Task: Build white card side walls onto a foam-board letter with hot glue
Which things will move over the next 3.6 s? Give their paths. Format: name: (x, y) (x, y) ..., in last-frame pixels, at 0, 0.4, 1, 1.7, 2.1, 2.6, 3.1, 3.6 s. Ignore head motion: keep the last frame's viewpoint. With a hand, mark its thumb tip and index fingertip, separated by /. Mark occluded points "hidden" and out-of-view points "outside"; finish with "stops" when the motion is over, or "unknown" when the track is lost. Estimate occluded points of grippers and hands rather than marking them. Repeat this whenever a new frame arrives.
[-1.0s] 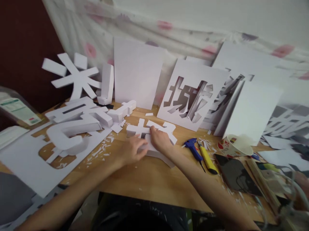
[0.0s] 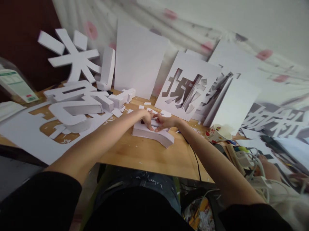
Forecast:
white foam-board letter with card side walls: (153, 127) (153, 126) (155, 125) (155, 124) (153, 122) stops
right hand: (155, 131)/(152, 119) (155, 128)/(157, 126) (155, 131)/(158, 130) (159, 121)/(159, 127) (159, 126)/(158, 128) (155, 130)/(153, 128) (160, 122)/(161, 127) (157, 130)/(157, 130)

